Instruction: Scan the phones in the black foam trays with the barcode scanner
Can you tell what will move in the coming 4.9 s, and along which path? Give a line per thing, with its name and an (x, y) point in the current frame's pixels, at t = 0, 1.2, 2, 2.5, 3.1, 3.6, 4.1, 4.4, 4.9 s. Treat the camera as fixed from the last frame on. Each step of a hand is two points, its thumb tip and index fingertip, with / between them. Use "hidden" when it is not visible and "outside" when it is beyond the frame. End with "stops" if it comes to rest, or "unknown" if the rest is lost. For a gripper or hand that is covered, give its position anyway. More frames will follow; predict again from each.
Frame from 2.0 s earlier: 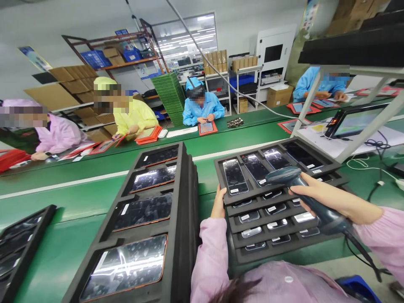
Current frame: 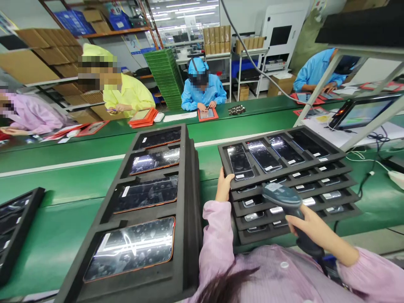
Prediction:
black handheld barcode scanner: (295, 215) (346, 197) (387, 187) (392, 200) (361, 210) (353, 213) (323, 220) (321, 226) (302, 231)
right hand: (285, 212)/(283, 206) (334, 193)/(329, 191) (371, 181)/(362, 179) (376, 193)/(364, 191) (350, 204)/(339, 201) (336, 208)/(332, 207) (309, 218)/(305, 212) (304, 220)/(303, 215) (288, 226)/(286, 220)

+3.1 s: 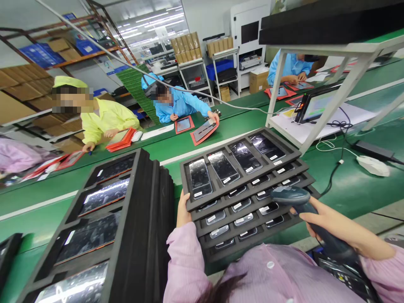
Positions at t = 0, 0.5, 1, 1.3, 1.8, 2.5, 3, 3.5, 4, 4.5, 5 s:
black handheld barcode scanner: (310, 216) (303, 221) (273, 234) (269, 242) (249, 251) (266, 236) (267, 234) (262, 259) (242, 260) (274, 257) (295, 247)
right hand: (298, 211)/(294, 206) (285, 218)/(288, 214) (258, 235)/(262, 224) (250, 239)/(259, 229) (232, 250)/(242, 237) (247, 235)/(256, 225) (250, 232)/(262, 223) (248, 259)/(253, 248) (228, 266)/(235, 256) (256, 252)/(264, 242) (277, 243)/(282, 233)

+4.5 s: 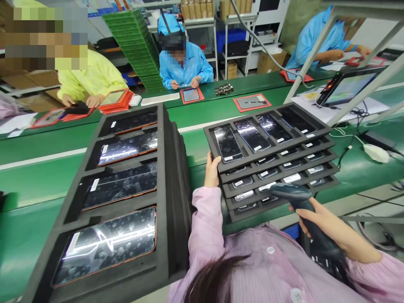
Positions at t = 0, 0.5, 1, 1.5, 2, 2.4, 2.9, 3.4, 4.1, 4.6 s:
black handheld barcode scanner: (306, 212) (327, 204) (349, 196) (364, 186) (364, 196) (364, 198) (333, 210) (321, 221) (291, 229) (278, 225)
left hand: (220, 157)/(215, 147) (219, 157)/(215, 148) (218, 156)/(214, 150) (221, 155)/(216, 155) (218, 155)/(215, 156) (220, 155)/(217, 155) (221, 156)/(216, 154) (220, 156)/(216, 151) stops
right hand: (291, 208)/(291, 203) (312, 200)/(308, 195) (334, 192)/(328, 188) (353, 183)/(346, 180) (353, 193)/(345, 189) (354, 196)/(349, 193) (324, 211)/(319, 207) (312, 222)/(307, 216) (284, 233)/(276, 222) (272, 228)/(265, 219)

